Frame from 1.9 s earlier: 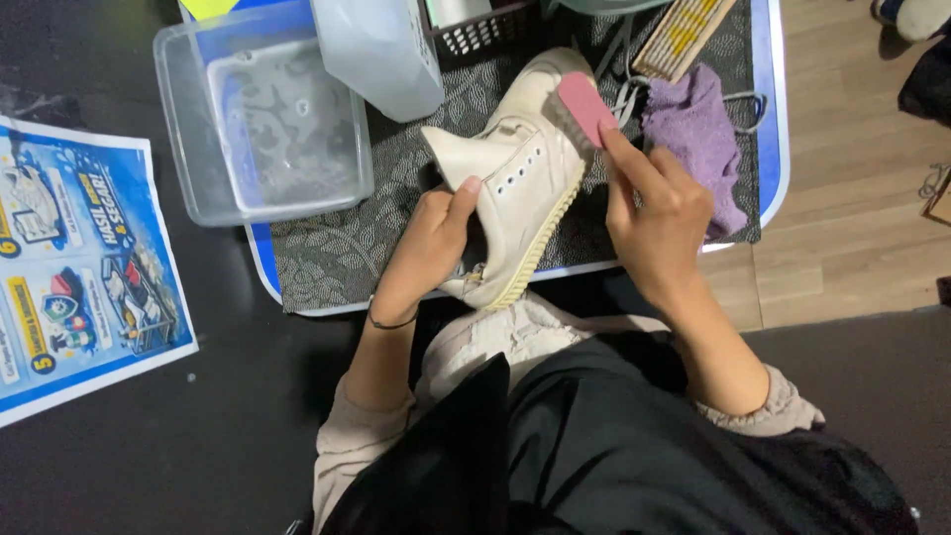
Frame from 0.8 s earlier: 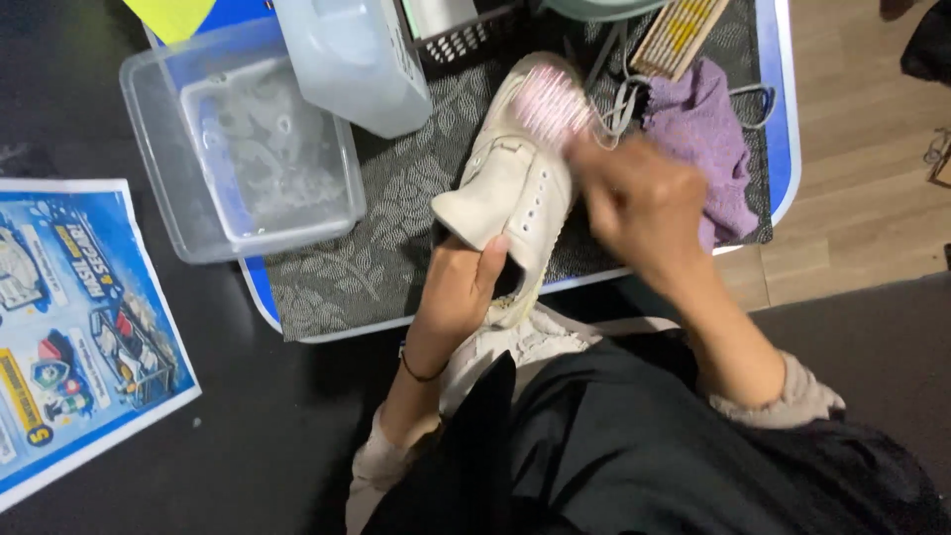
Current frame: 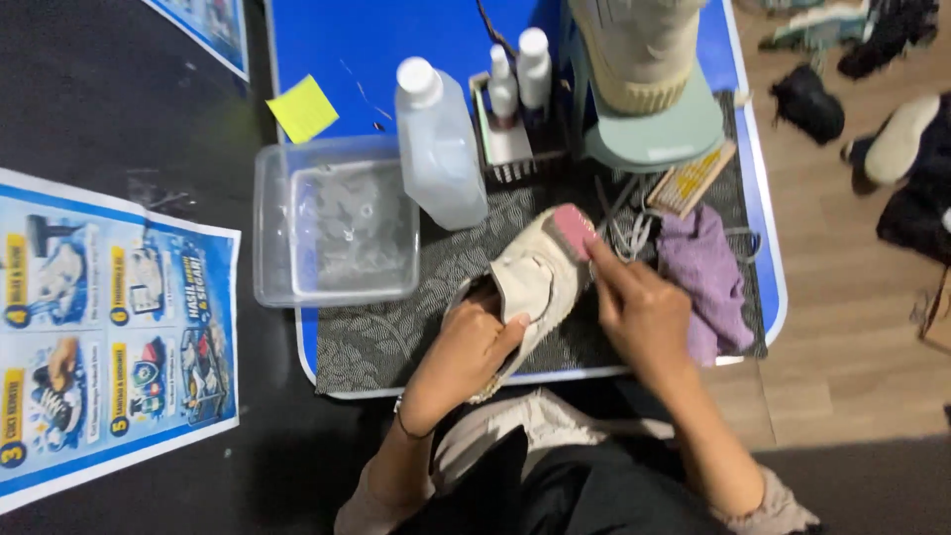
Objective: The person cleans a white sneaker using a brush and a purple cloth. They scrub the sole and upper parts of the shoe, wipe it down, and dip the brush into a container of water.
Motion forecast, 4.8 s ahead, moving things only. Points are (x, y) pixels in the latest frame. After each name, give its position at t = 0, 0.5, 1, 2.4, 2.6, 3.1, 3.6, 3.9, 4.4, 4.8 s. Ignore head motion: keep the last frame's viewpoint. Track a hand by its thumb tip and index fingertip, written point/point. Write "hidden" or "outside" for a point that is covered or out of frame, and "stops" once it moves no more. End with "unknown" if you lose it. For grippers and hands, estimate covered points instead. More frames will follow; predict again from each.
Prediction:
white laceless sneaker: (528, 291) (527, 302) (517, 303) (518, 305) (522, 302) (516, 307) (522, 305) (520, 300) (521, 294) (511, 292)
pink scrubbing brush: (575, 233) (564, 251) (555, 243) (547, 244) (585, 224) (573, 237) (557, 255) (559, 238) (584, 225) (549, 259)
left hand: (532, 322)/(495, 364) (536, 325)/(525, 325) (528, 322)/(505, 336) (533, 313)/(508, 340) (531, 318)/(505, 347) (533, 316)/(507, 341) (543, 326)/(514, 340) (539, 322)/(509, 339) (526, 318)/(516, 306) (483, 302)/(497, 278)
right hand: (599, 280)/(589, 254) (602, 295)/(588, 259) (574, 286)/(564, 254) (568, 282)/(561, 258) (592, 273)/(586, 250) (593, 275)/(585, 255) (584, 288)/(577, 267) (586, 279)/(568, 256) (595, 270)/(587, 248) (581, 293)/(571, 267)

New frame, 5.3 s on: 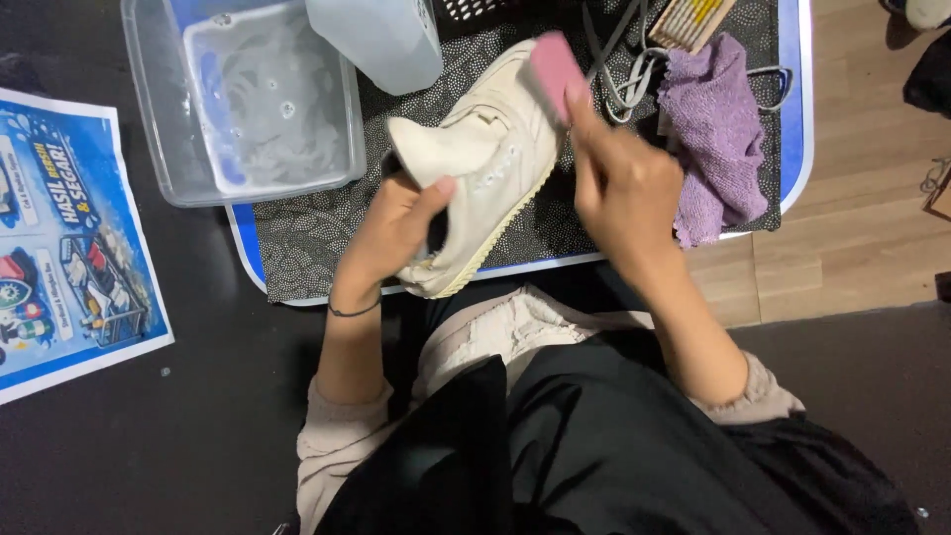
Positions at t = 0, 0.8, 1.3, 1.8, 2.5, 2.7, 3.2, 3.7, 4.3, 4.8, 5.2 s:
white laceless sneaker: (478, 166) (477, 167) (473, 164) (458, 158) (478, 166) (489, 167) (491, 166) (487, 164) (484, 163) (488, 159) (480, 164)
pink scrubbing brush: (560, 79) (544, 121) (537, 167) (489, 207) (524, 120) (536, 118) (514, 100) (527, 70) (539, 68) (559, 45) (567, 72)
left hand: (448, 182)/(452, 186) (437, 165)/(467, 180) (434, 163)/(464, 178) (406, 163)/(436, 151) (452, 188)/(455, 218) (472, 197)/(441, 233) (482, 201)/(435, 246) (479, 204)/(436, 241) (478, 207)/(436, 244) (465, 196)/(459, 210) (437, 180)/(460, 165)
right hand: (583, 148)/(570, 103) (567, 170)/(555, 133) (564, 211)/(542, 175) (546, 244)/(511, 211) (560, 156)/(547, 131) (573, 141)/(554, 126) (550, 130)/(531, 114) (559, 113)/(545, 85) (560, 104)/(551, 88) (576, 110)/(571, 60) (579, 135)/(571, 77)

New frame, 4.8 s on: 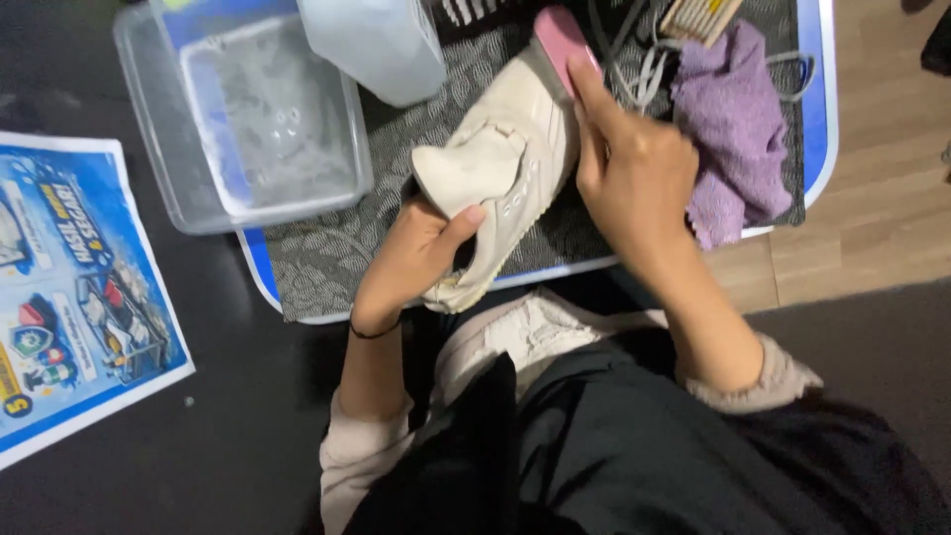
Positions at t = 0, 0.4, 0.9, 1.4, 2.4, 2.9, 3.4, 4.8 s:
white laceless sneaker: (498, 171) (490, 176) (482, 171) (483, 173) (467, 165) (460, 169) (476, 168) (494, 174)
pink scrubbing brush: (568, 52) (576, 78) (563, 82) (558, 107) (514, 161) (506, 175) (499, 217) (504, 110)
left hand: (477, 211)/(471, 223) (447, 196)/(469, 177) (429, 189)/(446, 157) (434, 191)/(453, 164) (393, 169)/(435, 154) (404, 174)/(434, 155) (412, 180)/(431, 152) (485, 222)/(467, 245)
right hand: (587, 117)/(580, 67) (591, 142)/(581, 84) (589, 149)/(579, 89) (586, 168)/(574, 114) (552, 207)/(524, 171) (558, 216)/(524, 178) (549, 245)/(518, 216) (553, 146)/(535, 115)

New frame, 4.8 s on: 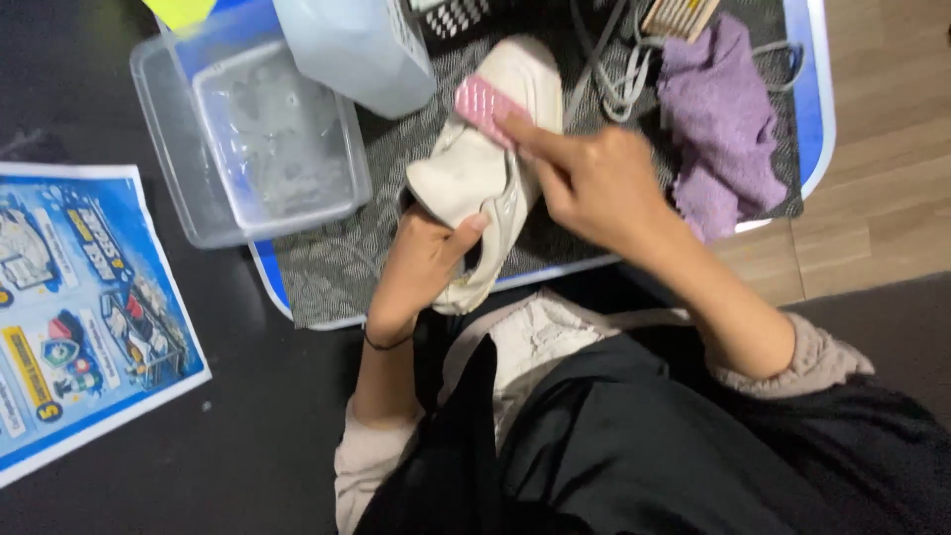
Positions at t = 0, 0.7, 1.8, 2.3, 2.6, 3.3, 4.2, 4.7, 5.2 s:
white laceless sneaker: (487, 175) (489, 172) (484, 176) (478, 174) (473, 171) (467, 168) (456, 180) (472, 172) (472, 168)
pink scrubbing brush: (492, 113) (523, 57) (532, 84) (532, 104) (511, 133) (503, 205) (468, 169) (454, 243) (463, 264)
left hand: (479, 223)/(465, 246) (488, 221)/(452, 257) (475, 216)/(456, 241) (451, 208)/(467, 189) (434, 205)/(445, 172) (396, 192)/(418, 155) (387, 174)/(425, 176) (385, 188)/(453, 183) (367, 186)/(458, 177)
right hand: (542, 146)/(522, 116) (553, 117)/(531, 71) (562, 159)/(535, 104) (569, 180)/(539, 121) (553, 198)/(525, 155) (542, 233)/(511, 204) (506, 214)/(486, 188) (512, 241)/(479, 228) (513, 266)/(482, 256)

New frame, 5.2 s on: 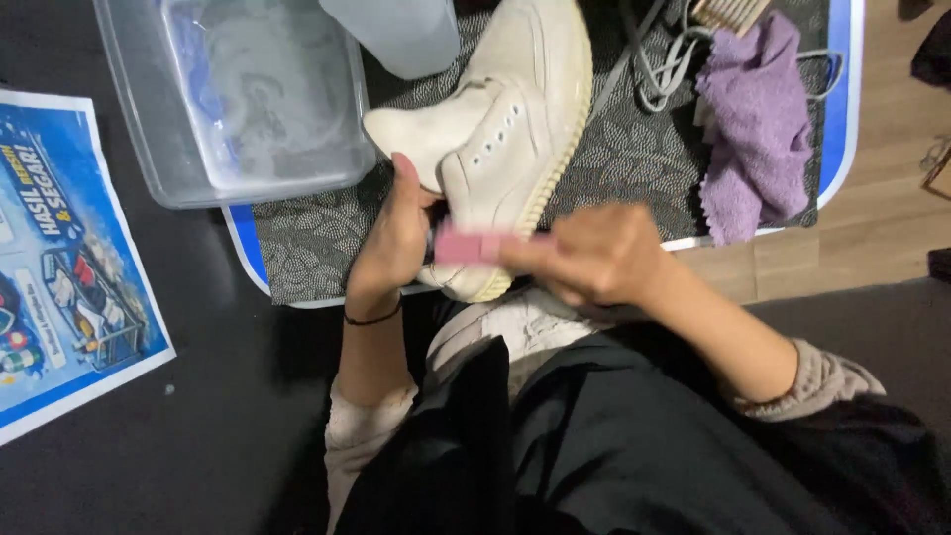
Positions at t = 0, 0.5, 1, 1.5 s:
white laceless sneaker: (499, 143) (511, 138) (518, 149) (536, 125)
pink scrubbing brush: (478, 247) (489, 164) (501, 209) (507, 154)
left hand: (384, 151)/(477, 151) (397, 169)/(484, 144) (423, 186)/(526, 190) (438, 220)/(536, 212)
right hand: (533, 253)/(499, 240) (535, 214)/(507, 190) (541, 239)/(516, 204) (550, 229)/(530, 182)

